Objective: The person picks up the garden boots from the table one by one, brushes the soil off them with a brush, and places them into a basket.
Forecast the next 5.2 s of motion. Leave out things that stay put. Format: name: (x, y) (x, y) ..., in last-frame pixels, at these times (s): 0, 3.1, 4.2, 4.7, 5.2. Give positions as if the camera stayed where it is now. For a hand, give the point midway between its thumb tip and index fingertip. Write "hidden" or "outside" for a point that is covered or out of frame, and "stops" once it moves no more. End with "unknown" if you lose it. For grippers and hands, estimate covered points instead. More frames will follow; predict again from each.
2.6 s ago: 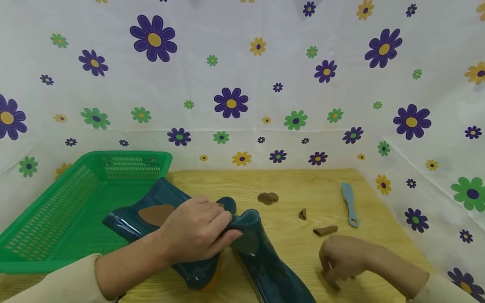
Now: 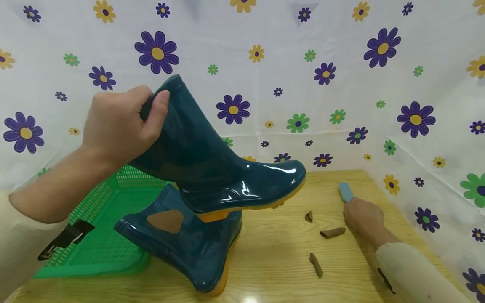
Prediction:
dark teal rubber boot: (208, 164) hidden hidden hidden (76, 215)

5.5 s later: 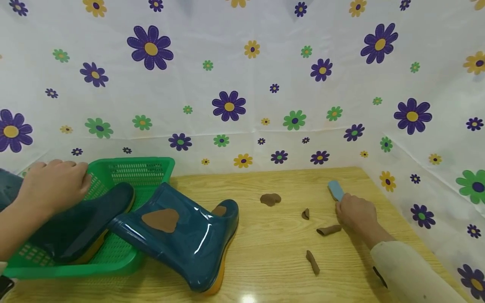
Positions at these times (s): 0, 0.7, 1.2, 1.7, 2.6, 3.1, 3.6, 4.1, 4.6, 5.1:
dark teal rubber boot: (186, 237) (187, 237) (188, 236) (190, 233) (199, 230) (218, 232) (226, 232) (219, 232) stops
light blue brush: (339, 195) (337, 193) (334, 191) (328, 191) (285, 204) (268, 213) (278, 214) (285, 209) (272, 192) (227, 206)
large brown soil patch: (161, 220) (161, 220) (164, 219) (166, 211) (193, 204) (223, 206) (218, 209) (206, 208) (208, 208) (206, 214)
small brown soil patch: (219, 210) (219, 210) (220, 210) (220, 210) hidden hidden hidden (249, 211) (249, 210) hidden
left hand: (86, 179) (137, 203) (144, 202) (150, 187) (176, 187) (205, 187) (198, 190) (183, 191) stops
right hand: (330, 203) (329, 202) (327, 199) (321, 197) (282, 207) (265, 214) (274, 217) (285, 215) (269, 197) (234, 204)

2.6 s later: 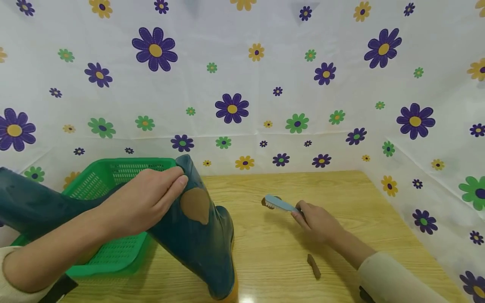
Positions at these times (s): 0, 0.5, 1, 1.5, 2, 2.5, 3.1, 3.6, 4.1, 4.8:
dark teal rubber boot: (201, 231) (220, 234) (227, 235) (220, 234) (221, 235) stops
light blue brush: (286, 206) (270, 216) (280, 217) (286, 212) (274, 194) (230, 208) (230, 201) (224, 205) stops
large brown soil patch: (196, 205) (225, 208) (220, 211) (208, 209) (210, 209) (207, 216) (209, 214) (210, 216) (211, 217) (213, 217)
left hand: (180, 189) (209, 189) (201, 192) (186, 192) (183, 191) (185, 194) (179, 194) stops
right hand: (284, 210) (267, 217) (276, 220) (286, 218) (271, 200) (237, 206) (234, 203) (230, 207) unknown

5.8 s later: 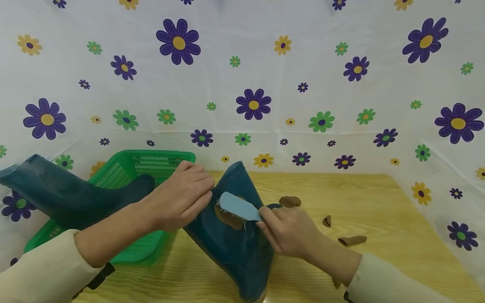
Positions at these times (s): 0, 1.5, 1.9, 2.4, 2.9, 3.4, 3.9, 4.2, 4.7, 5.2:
light blue brush: (246, 210) (240, 216) (261, 221) (242, 218) (264, 212) (242, 216) (270, 217) (264, 219) (240, 217) (279, 212)
large brown soil patch: (228, 216) (238, 210) (232, 218) (243, 208) (234, 212) (245, 203) (243, 217) (242, 212) (242, 204) (254, 217)
right hand: (252, 216) (249, 219) (266, 222) (250, 219) (268, 214) (251, 215) (274, 217) (267, 218) (248, 215) (283, 211)

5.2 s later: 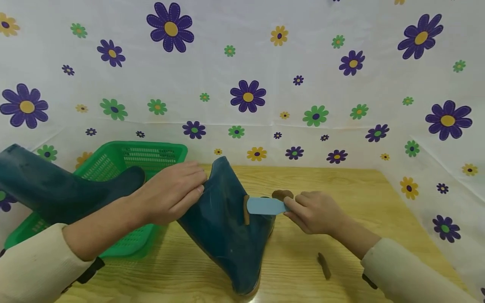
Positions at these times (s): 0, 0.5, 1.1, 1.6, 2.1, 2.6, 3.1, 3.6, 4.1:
dark teal rubber boot: (227, 228) (229, 228) (228, 228) (230, 229) (231, 228) (227, 219) (222, 220) stops
light blue brush: (272, 206) (284, 194) (283, 188) (283, 192) (284, 189) (289, 187) (277, 203) (264, 219) (277, 218)
large brown soil patch: (246, 210) (262, 209) hidden hidden hidden hidden hidden hidden hidden
small brown soil patch: hidden hidden (263, 206) (261, 206) (261, 206) (267, 213) (264, 224) stops
left hand: (199, 189) (197, 190) (197, 191) (200, 193) (211, 186) (213, 181) (196, 177) (188, 183) (188, 181)
right hand: (275, 205) (286, 196) (285, 193) (283, 197) (285, 195) (289, 195) (277, 206) (267, 219) (281, 219)

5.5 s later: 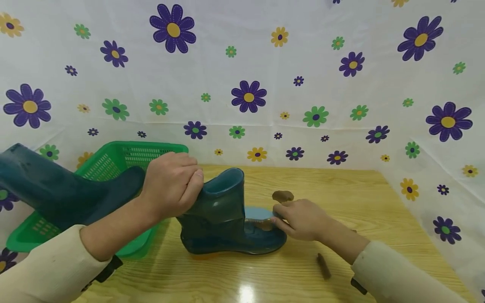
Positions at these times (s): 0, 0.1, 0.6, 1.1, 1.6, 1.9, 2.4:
light blue brush: (264, 215) (263, 218) (283, 219) (263, 220) (287, 220) (267, 212) (285, 221)
right hand: (268, 217) (268, 218) (286, 221) (265, 220) (291, 220) (273, 215) (288, 223)

